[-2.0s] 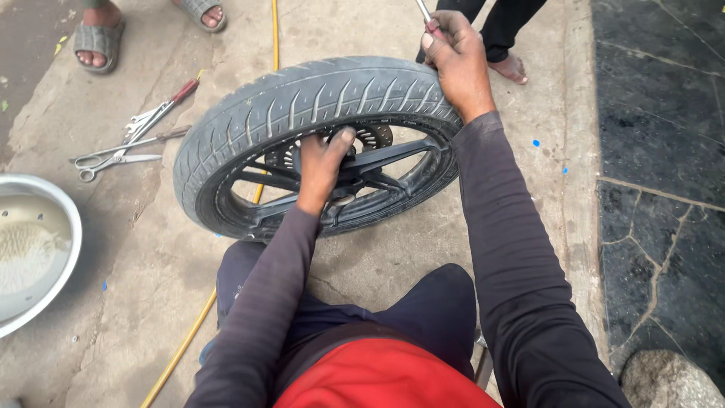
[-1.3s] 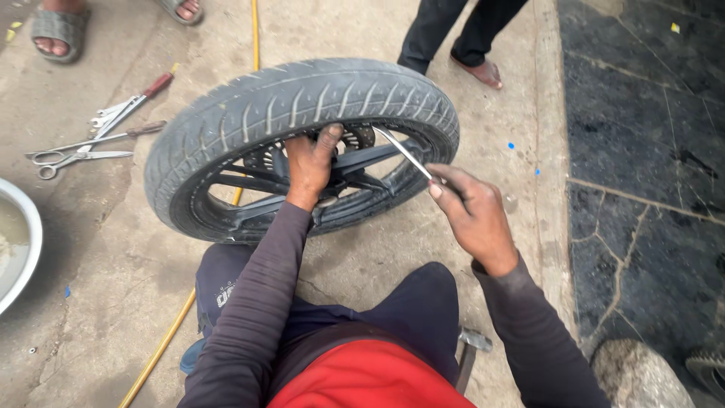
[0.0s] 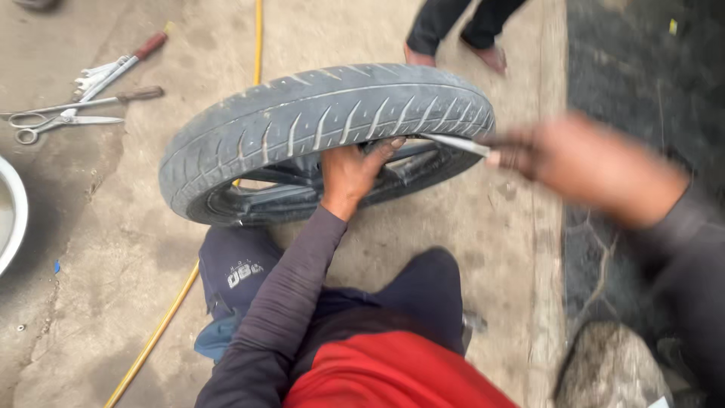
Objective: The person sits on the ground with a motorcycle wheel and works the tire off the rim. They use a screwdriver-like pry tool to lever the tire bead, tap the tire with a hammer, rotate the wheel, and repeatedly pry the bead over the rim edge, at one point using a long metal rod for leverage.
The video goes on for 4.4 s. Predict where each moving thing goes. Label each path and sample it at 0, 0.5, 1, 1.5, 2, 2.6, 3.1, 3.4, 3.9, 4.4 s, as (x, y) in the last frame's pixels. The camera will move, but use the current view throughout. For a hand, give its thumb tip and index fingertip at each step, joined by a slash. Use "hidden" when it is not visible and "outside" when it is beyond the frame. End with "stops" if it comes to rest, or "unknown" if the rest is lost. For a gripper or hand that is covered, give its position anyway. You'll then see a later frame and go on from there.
motorcycle wheel with tire: (326, 144) (332, 123) (307, 119) (304, 121) (317, 124) (353, 157) (358, 144) (362, 145) (349, 149) (333, 158)
red-handled screwdriver pry tool: (481, 150) (481, 122) (449, 44) (443, 30) (466, 104) (500, 192) (552, 244) (496, 214) (515, 188) (538, 166)
left hand: (398, 144)/(375, 116) (381, 101)/(370, 90) (359, 84)/(346, 85) (362, 92)/(350, 83) (371, 97)/(361, 93) (396, 171)/(391, 154) (400, 149)/(400, 150) (401, 145)/(397, 148) (393, 155)/(389, 151) (384, 171)/(379, 161)
right hand: (488, 167)/(485, 147) (498, 145)/(495, 116) (445, 29)/outside outside (491, 124)/(491, 111) (502, 217)/(492, 185) (558, 268)/(556, 242) (503, 229)/(506, 212) (528, 204)/(519, 177) (546, 177)/(530, 160)

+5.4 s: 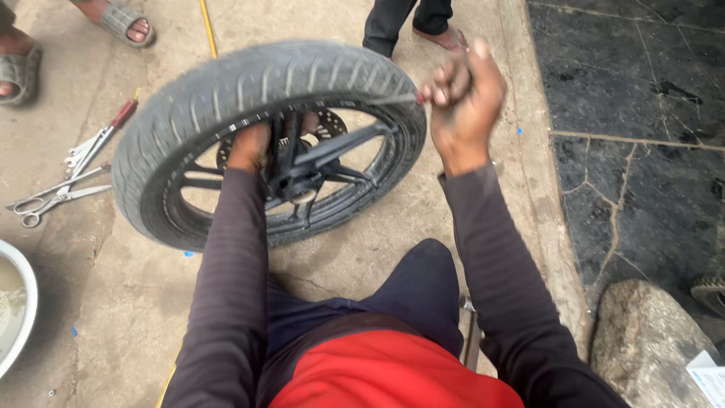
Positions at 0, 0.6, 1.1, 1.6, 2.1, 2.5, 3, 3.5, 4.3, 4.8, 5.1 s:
motorcycle wheel with tire: (270, 145) (282, 168) (268, 149) (286, 167) (282, 162) (277, 157) (284, 159) (302, 165) (284, 162) (291, 161) (292, 158)
red-handled screwdriver pry tool: (416, 97) (427, 66) (414, 87) (450, 146) (419, 195) (394, 156) (385, 138) (422, 152) hidden hidden (400, 109)
left hand: (270, 106)/(284, 119) (313, 149)/(325, 160) (280, 105)/(305, 122) (303, 146)/(308, 141) (311, 126)/(326, 141) (303, 117)/(315, 142) (311, 126)/(329, 142) (331, 134)/(348, 147) (317, 131)/(335, 150) (322, 128)/(339, 149) (318, 121)/(335, 144)
right hand: (486, 48)/(465, 88) outside/(464, 2) (462, 63)/(445, 72) (468, 171)/(470, 162) (431, 214)/(426, 208) (404, 174)/(401, 150) (408, 161)/(387, 134) (427, 177)/(404, 137) unknown

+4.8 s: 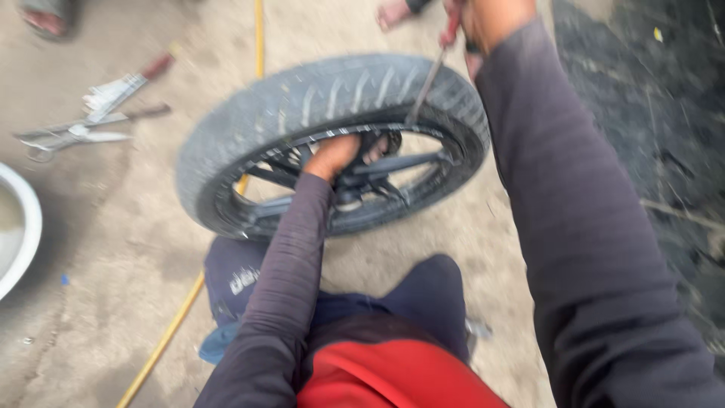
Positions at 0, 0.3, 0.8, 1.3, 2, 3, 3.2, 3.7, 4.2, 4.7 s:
motorcycle wheel with tire: (332, 146) (332, 143) (321, 149) (331, 151) (311, 162) (324, 155) (325, 151) (319, 163) (308, 146) (384, 142)
red-handled screwdriver pry tool: hidden (477, 115) (517, 175) (478, 206) (523, 168) (522, 145) (512, 151) (515, 129) (496, 118) (499, 182)
left hand: (370, 120)/(381, 145) (367, 112)/(377, 139) (344, 122)/(349, 151) (357, 126)/(363, 155) (336, 152)/(345, 157) (364, 136)/(373, 156) (357, 127)/(366, 151) (362, 144)/(370, 160) (336, 133)/(347, 144) (394, 205)/(400, 166)

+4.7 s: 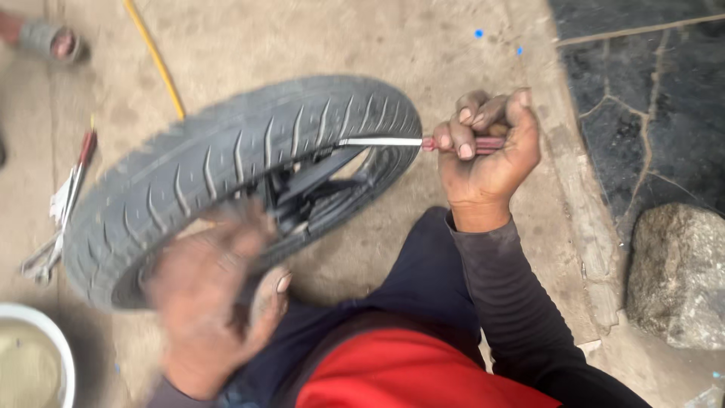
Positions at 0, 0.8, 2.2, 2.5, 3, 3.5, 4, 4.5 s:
motorcycle wheel with tire: (242, 190) (238, 172) (238, 198) (235, 190) (239, 203) (232, 195) (242, 185) (247, 187)
red-handled screwdriver pry tool: (424, 143) (473, 174) (434, 163) (422, 150) (415, 97) (397, 72) (425, 177) (443, 200)
left hand: (292, 248)/(273, 208) (289, 126)/(285, 46) (344, 92)/(337, 112) (370, 72)/(359, 109) (377, 74)/(363, 103) (368, 54)/(355, 89) (350, 65)/(324, 81) (367, 82)/(347, 103)
right hand: (529, 96)/(488, 125) (637, 166)/(555, 201) (478, 147)/(475, 151) (523, 126)/(473, 138) (450, 2)/(461, 28) outside (458, 204)/(442, 178) (460, 222)/(455, 195)

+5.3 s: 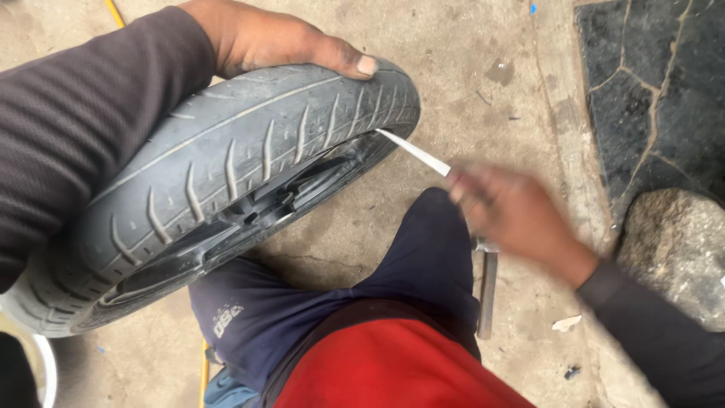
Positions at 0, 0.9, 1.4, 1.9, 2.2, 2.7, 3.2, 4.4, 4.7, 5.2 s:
motorcycle wheel with tire: (221, 193) (231, 190) (178, 163) (180, 166) (164, 150) (160, 140) (157, 145) (185, 183) (180, 165) (161, 178)
red-handled screwdriver pry tool: (446, 171) (449, 141) (383, 26) outside (405, 49) (415, 90) (391, 145) (402, 59) (459, 138) (400, 221)
left hand: (373, 67)/(367, 74) (384, 85)/(358, 79) (354, 27)/(290, 5) (336, 47)/(298, 2) (318, 52)/outside (298, 41)/outside (303, 54)/outside (373, 185)/(317, 144) (363, 159)/(324, 149) (348, 163)/(318, 134)
right hand: (456, 195)/(450, 164) (515, 119)/(490, 133) outside outside outside/(479, 17) (514, 74)/(480, 96) (397, 167)/(406, 138) (405, 78)/(394, 64) (441, 168)/(432, 149) (405, 232)/(409, 208)

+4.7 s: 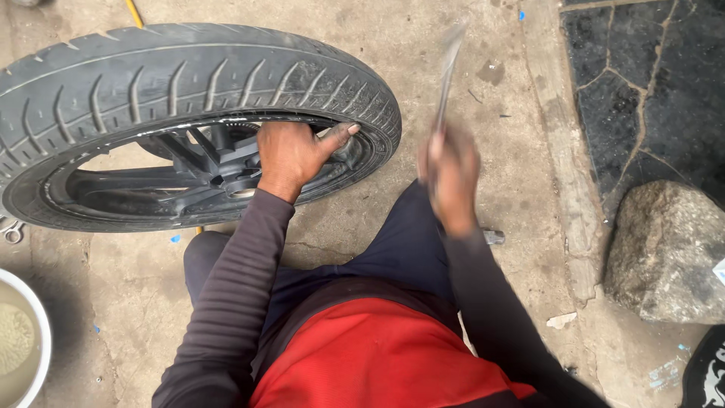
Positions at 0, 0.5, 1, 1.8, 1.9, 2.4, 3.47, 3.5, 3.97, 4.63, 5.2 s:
motorcycle wheel with tire: (190, 129) (173, 140) (179, 135) (174, 131) (167, 124) (139, 120) (126, 112) (125, 111) (140, 109) (138, 112) (136, 123)
red-handled screwdriver pry tool: (442, 113) (389, 192) (403, 148) (396, 110) (396, 116) (334, 65) (333, 41) (341, 50) (371, 135) (375, 94) (372, 63)
left hand: (355, 132)/(321, 127) (340, 134)/(316, 113) (350, 121)/(307, 134) (345, 101)/(303, 119) (338, 96)/(296, 117) (295, 66)/(263, 87) (280, 50)/(251, 82) (278, 48)/(253, 74) (283, 57)/(252, 89) (284, 65)/(258, 84) (286, 72)/(265, 79)
right hand: (426, 141)/(419, 125) (393, 202)/(397, 181) (405, 171)/(402, 152) (408, 122)/(410, 112) (410, 129)/(421, 122) (350, 68)/(370, 55) (341, 50)/(380, 28) (349, 61)/(390, 52) (373, 150)/(379, 138) (386, 105)/(392, 98) (376, 87)/(386, 56)

